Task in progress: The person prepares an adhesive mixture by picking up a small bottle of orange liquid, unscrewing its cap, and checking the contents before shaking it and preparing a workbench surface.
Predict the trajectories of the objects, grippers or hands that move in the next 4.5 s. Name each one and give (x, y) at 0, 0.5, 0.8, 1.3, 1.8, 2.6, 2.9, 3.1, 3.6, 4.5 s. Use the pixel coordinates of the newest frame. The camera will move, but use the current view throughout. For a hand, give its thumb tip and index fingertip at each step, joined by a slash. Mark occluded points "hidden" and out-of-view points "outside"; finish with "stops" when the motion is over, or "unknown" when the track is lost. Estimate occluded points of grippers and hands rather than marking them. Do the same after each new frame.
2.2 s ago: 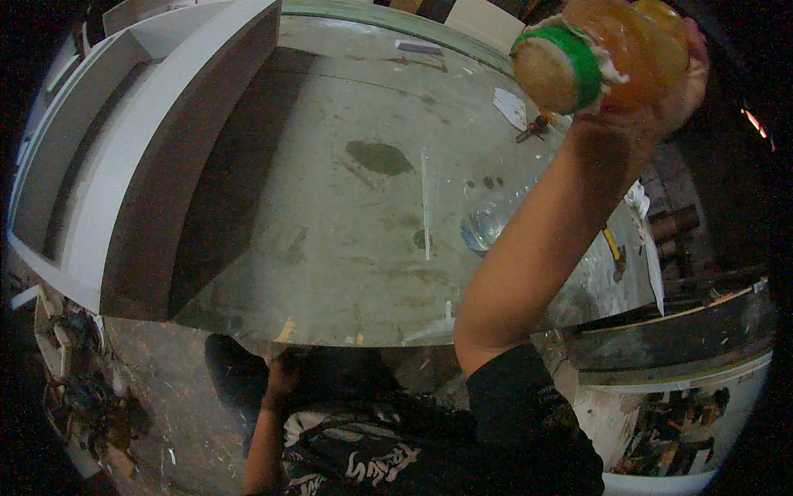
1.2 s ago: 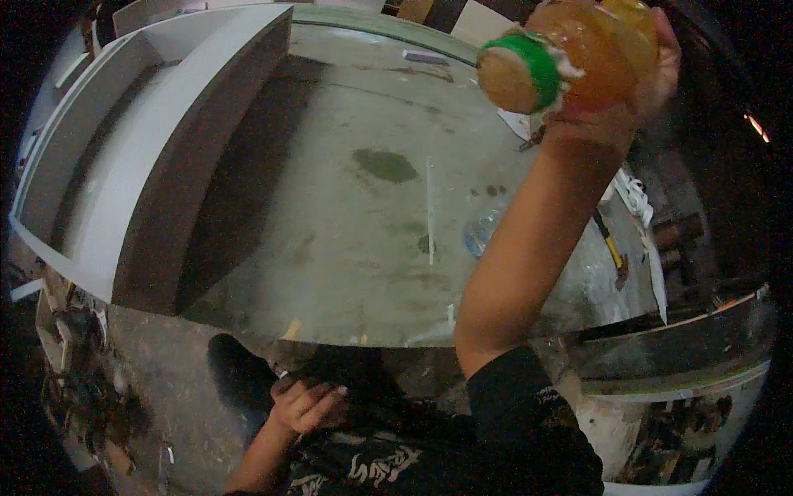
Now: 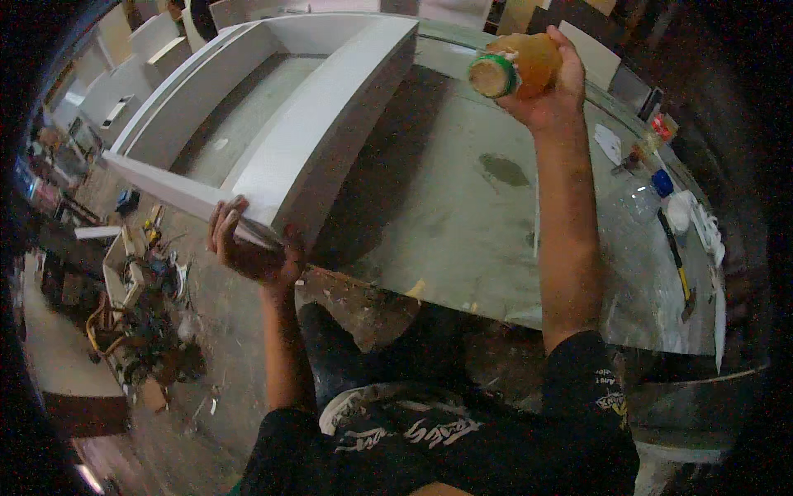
bottle of orange liquid with green cap: (520, 67) (538, 68) (532, 86) (483, 144) (454, 159) (353, 56) (368, 62) (377, 58) (351, 75) (214, 191)
left hand: (288, 216)/(235, 215) (293, 219)/(239, 218) (302, 237)/(252, 235) (298, 267)/(262, 215) (184, 213)/(167, 161) (138, 190)/(131, 161) (131, 188)/(128, 160) (120, 193)/(121, 172) (120, 208)/(121, 180) (123, 162)/(119, 140)
right hand: (549, 32)/(514, 30) (564, 28)/(524, 24) (548, 60)/(509, 52) (498, 105)/(475, 115) (480, 111)/(450, 129) (387, 20)/(362, 29) (409, 24)/(390, 36) (412, 35)/(392, 44) (386, 50)/(376, 62) (259, 109)/(253, 140)

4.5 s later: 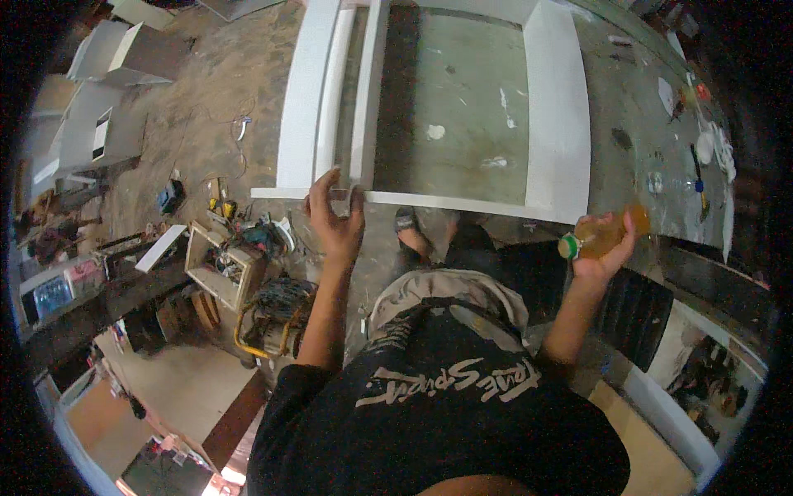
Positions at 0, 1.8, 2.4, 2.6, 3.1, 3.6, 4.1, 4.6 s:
bottle of orange liquid with green cap: (603, 233) (616, 228) (619, 231) (605, 229) (616, 230) (619, 229) (618, 230) (623, 222)
left hand: (357, 189)/(330, 170) (339, 177)/(284, 168) (334, 177)/(284, 172) (330, 175)/(277, 175) (336, 176)/(287, 169) (340, 179)/(288, 170) (339, 178)/(288, 170) (350, 187)/(291, 184)
right hand: (627, 215)/(616, 216) (585, 213)/(597, 206) (592, 216)/(608, 208) (570, 215)/(589, 203) (582, 215)/(605, 205) (589, 216)/(608, 205) (591, 216)/(616, 203) (588, 216)/(601, 208)

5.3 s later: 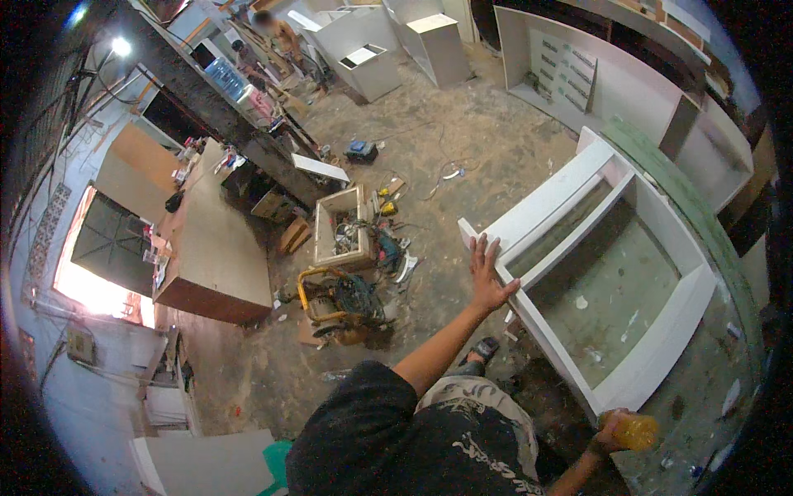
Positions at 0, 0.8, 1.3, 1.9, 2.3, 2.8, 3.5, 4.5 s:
bottle of orange liquid with green cap: (632, 430) (622, 414) (631, 434) (635, 453) (653, 440) (674, 418) stops
right hand: (628, 415)/(635, 417) (600, 399)/(618, 392) (613, 417)/(631, 415) (660, 427)/(652, 422) (671, 418)/(666, 411) (675, 406)/(674, 396) (656, 425)/(648, 417) (630, 391)/(658, 387)

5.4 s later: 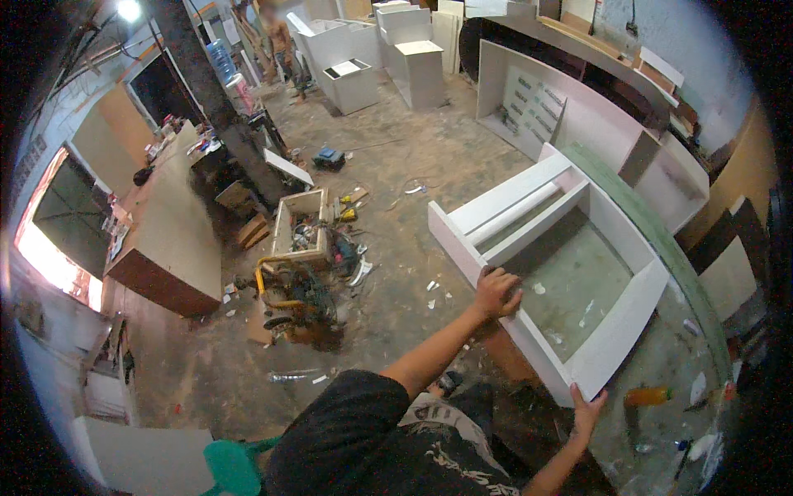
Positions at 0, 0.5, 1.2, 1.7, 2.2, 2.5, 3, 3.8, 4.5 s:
left hand: (520, 292)/(519, 280) (520, 291)/(518, 280) (520, 292)/(517, 279) (522, 292)/(519, 280) (499, 288)/(499, 283) (513, 284)/(512, 278) (519, 292)/(516, 284) stops
right hand: (574, 387)/(603, 384) (575, 390)/(599, 389) (574, 389)/(597, 390) (582, 396)/(612, 381) (664, 342)/(666, 323) (588, 456)/(546, 429) (609, 391)/(593, 368) (590, 447)/(565, 424) (532, 398)/(565, 373)

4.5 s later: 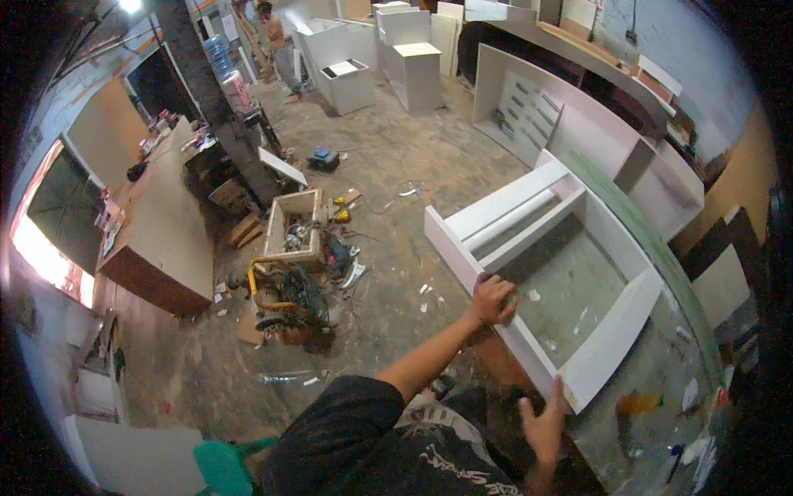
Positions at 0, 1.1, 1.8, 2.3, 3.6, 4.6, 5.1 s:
left hand: (515, 300)/(514, 290) (502, 287)/(500, 283) (502, 288)/(502, 285) (505, 287)/(503, 284) (503, 288)/(500, 282) (512, 302)/(513, 286) (550, 386)/(563, 328)
right hand: (526, 404)/(558, 379) (553, 422)/(568, 428) (576, 428)/(587, 455) (571, 428)/(564, 430) (562, 424)/(555, 426) (629, 420)/(612, 394) (635, 404)/(607, 389)

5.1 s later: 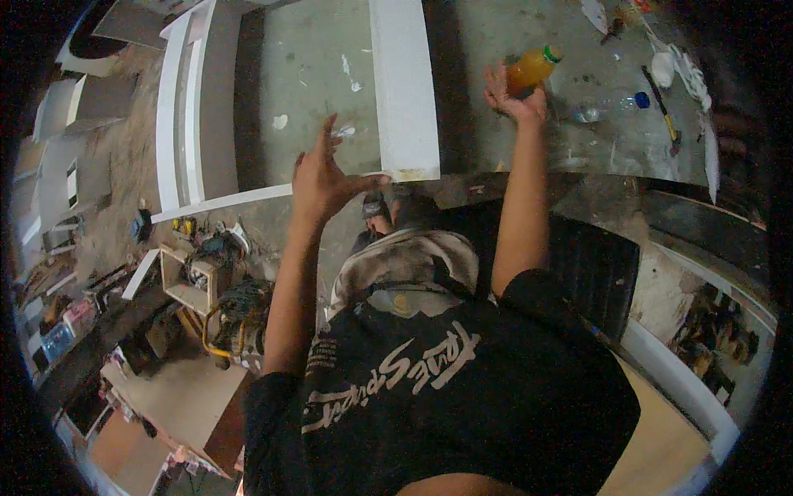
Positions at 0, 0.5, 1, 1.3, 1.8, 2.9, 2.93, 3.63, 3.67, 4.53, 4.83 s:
bottle of orange liquid with green cap: (530, 69) (532, 67) (533, 71) (535, 70) (538, 74) (511, 287) (513, 293) (529, 234) (531, 225) (571, 140) (569, 144)
left hand: (386, 184)/(331, 119) (416, 176)/(341, 101) (415, 180)/(328, 106) (417, 178)/(332, 108) (415, 181)/(339, 106) (389, 258)/(422, 195) (399, 255)/(435, 194) (448, 241)/(482, 186) (451, 242)/(476, 187) (402, 278)/(461, 208) (348, 278)/(378, 196)
right hand: (538, 73)/(487, 83) (537, 73)/(490, 84) (534, 80)/(498, 80) (538, 76)/(496, 80) (544, 79)/(501, 81) (559, 279)/(556, 270) (558, 287)/(555, 279) (548, 224)/(540, 216) (550, 215)/(543, 206) (573, 134)/(546, 122) (575, 139)/(527, 127)

